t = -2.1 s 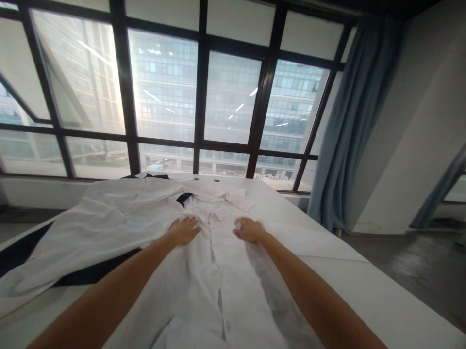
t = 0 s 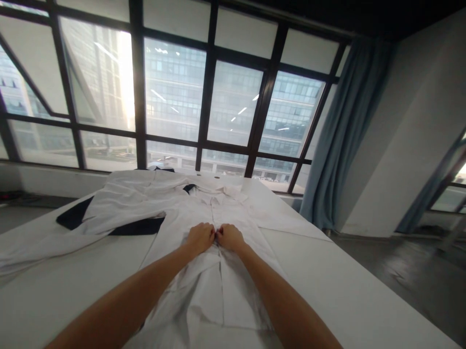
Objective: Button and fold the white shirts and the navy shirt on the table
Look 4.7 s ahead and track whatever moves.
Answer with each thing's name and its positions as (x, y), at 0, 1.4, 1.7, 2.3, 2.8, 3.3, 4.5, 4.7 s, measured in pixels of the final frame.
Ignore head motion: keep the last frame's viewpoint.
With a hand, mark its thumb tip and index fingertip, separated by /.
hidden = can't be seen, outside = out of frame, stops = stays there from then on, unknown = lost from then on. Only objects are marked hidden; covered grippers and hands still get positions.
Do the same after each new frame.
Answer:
white long-sleeved button-up shirt: (216, 233) (217, 233) (218, 232) (217, 233) (216, 233) (218, 235) (218, 247) (217, 246)
left hand: (213, 232)/(212, 234) (217, 229)/(216, 234) (216, 229)/(216, 236) (216, 228)/(216, 237) (214, 229)/(214, 237) (215, 230)/(215, 232) (213, 307)/(223, 273) (195, 315)/(211, 272)
right hand: (218, 234)/(220, 235) (221, 228)/(221, 232) (220, 228)/(221, 232) (218, 233)/(219, 233) (219, 233)/(217, 234) (220, 231)/(220, 235) (236, 274)/(233, 268) (262, 332)/(233, 269)

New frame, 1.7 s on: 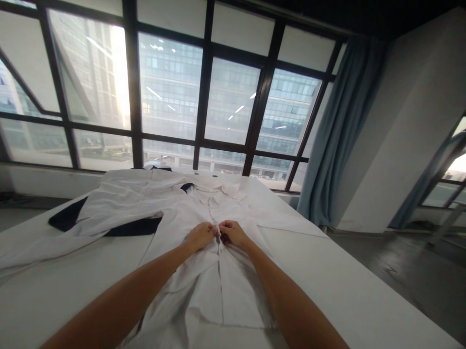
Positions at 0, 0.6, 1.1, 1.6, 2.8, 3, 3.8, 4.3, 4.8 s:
white long-sleeved button-up shirt: (216, 231) (215, 232) (215, 232) (216, 234) (216, 246) (215, 245) (216, 247) (216, 246) (214, 243)
left hand: (215, 228)/(215, 235) (215, 227)/(214, 236) (212, 228)/(212, 236) (214, 229)/(214, 231) (212, 307)/(222, 272) (194, 315)/(210, 271) (209, 331)/(204, 334) (212, 334)/(223, 287) (224, 296)/(233, 268)
right hand: (219, 227)/(220, 231) (216, 232)/(218, 231) (217, 232)/(216, 233) (219, 230)/(218, 234) (235, 273)/(232, 267) (262, 331)/(232, 268) (267, 276)/(271, 286) (247, 277)/(254, 285) (247, 249)/(248, 231)

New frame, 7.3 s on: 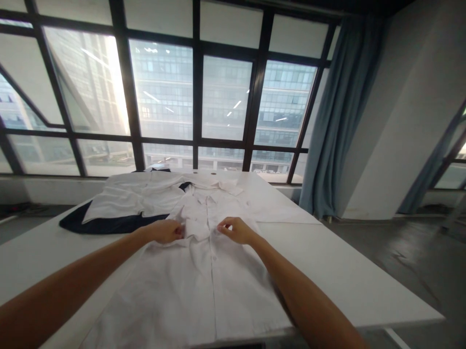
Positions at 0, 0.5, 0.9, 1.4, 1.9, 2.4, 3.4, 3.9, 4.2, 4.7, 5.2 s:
left hand: (180, 238)/(178, 238) (209, 237)/(207, 240) (184, 217)/(188, 208) (170, 227)/(173, 224) (170, 212)/(174, 214) (182, 195)/(179, 198) (186, 196)/(182, 194) (192, 204)/(189, 196) (194, 204)/(190, 197) (204, 222)/(202, 213) (196, 211)/(197, 208)
right hand: (219, 228)/(217, 230) (217, 217)/(213, 234) (228, 243)/(230, 236) (231, 239)/(222, 234) (243, 228)/(240, 242) (249, 266)/(241, 249) (250, 265)/(237, 244) (242, 262)/(231, 242) (249, 272)/(247, 264) (282, 212)/(295, 215) (275, 188)/(277, 185)

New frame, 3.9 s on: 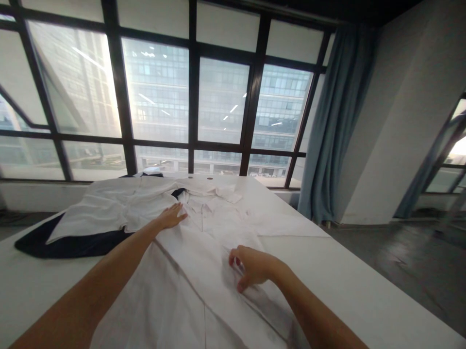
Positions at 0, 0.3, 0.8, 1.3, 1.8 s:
white long-sleeved button-up shirt: (205, 250) (205, 251) (207, 255) (203, 249) (196, 264)
left hand: (185, 214)/(182, 205) (187, 214)/(183, 206) (198, 238)/(196, 225) (188, 224)/(191, 220) (173, 235)/(175, 225)
right hand: (244, 294)/(230, 265) (255, 313)/(250, 298) (286, 224)/(301, 227) (278, 197)/(281, 193) (206, 250)/(207, 247)

